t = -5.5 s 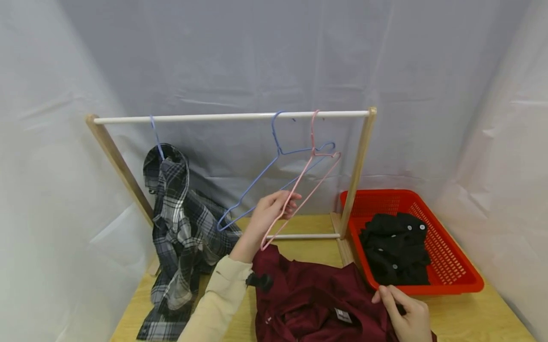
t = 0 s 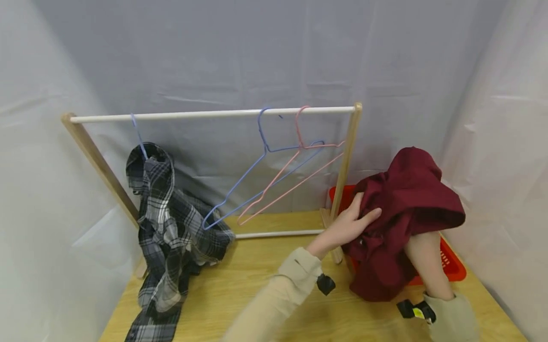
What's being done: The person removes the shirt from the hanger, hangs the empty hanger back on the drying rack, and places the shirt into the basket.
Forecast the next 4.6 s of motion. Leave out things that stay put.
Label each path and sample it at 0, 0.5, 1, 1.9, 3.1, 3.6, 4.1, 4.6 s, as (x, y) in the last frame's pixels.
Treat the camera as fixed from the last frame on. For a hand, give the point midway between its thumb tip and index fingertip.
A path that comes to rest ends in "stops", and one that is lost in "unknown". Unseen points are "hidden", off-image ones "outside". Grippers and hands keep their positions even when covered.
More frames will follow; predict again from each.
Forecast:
maroon shirt: (401, 217) (390, 243) (396, 245) (393, 243) (398, 243) (396, 231) (391, 227) (392, 228)
left hand: (365, 202) (369, 232) (378, 252) (371, 243) (369, 242) (367, 242) (365, 245) (364, 249)

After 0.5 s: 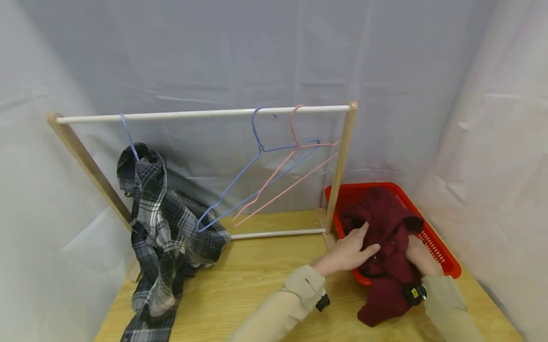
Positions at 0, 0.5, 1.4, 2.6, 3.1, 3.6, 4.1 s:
maroon shirt: (385, 242) (391, 244) (389, 242) (393, 242) (391, 230) (387, 226) (387, 227)
left hand: (364, 231) (374, 251) (366, 242) (364, 242) (362, 241) (360, 244) (360, 248)

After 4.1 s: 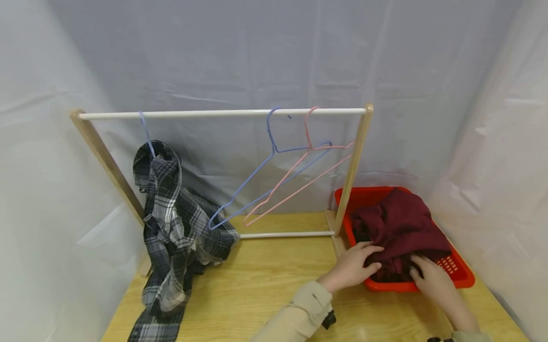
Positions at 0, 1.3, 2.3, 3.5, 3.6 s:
left hand: (370, 252) (291, 252) (209, 258) (166, 193) (161, 193)
right hand: (398, 260) (331, 262) (272, 252) (213, 211) (213, 210)

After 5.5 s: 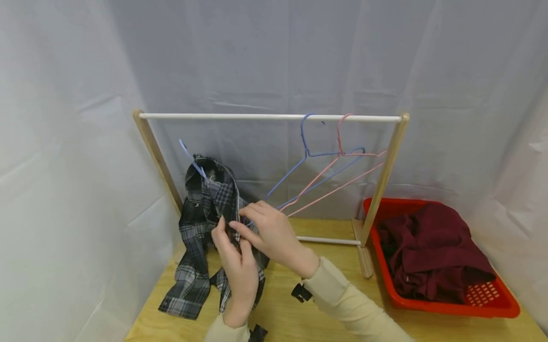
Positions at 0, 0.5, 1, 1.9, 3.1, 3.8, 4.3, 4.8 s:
black and grey plaid shirt: (216, 233) (213, 239) (231, 255) (245, 266) (280, 274) (307, 273) (316, 278) (318, 278)
light blue wire hanger: (205, 180) (205, 191) (206, 234) (236, 249) (290, 256) (325, 252) (337, 256) (326, 254)
left hand: (229, 221) (235, 231) (198, 239) (199, 247) (242, 259) (273, 252) (285, 255) (276, 254)
right hand: (231, 219) (234, 230) (250, 244) (281, 246) (332, 252) (366, 249) (377, 251) (393, 260)

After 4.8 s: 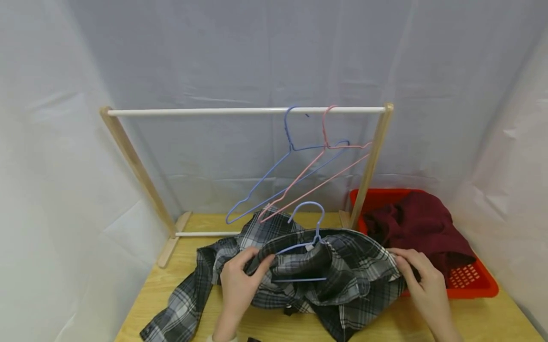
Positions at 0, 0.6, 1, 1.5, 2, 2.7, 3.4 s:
light blue wire hanger: (315, 251) (308, 250) (321, 256) (323, 258) (318, 257) (332, 253) (343, 252)
left hand: (264, 254) (261, 253) (274, 257) (276, 260) (273, 258) (261, 253) (249, 250)
right hand: (382, 252) (368, 257) (355, 256) (357, 252) (372, 260) (384, 256) (395, 254)

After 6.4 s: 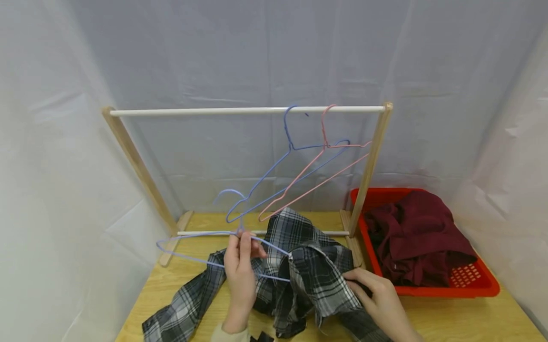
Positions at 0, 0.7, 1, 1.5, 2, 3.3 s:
light blue wire hanger: (241, 249) (192, 238) (193, 243) (191, 239) (200, 210) (206, 176)
left hand: (245, 234) (201, 226) (192, 227) (186, 221) (197, 190) (209, 151)

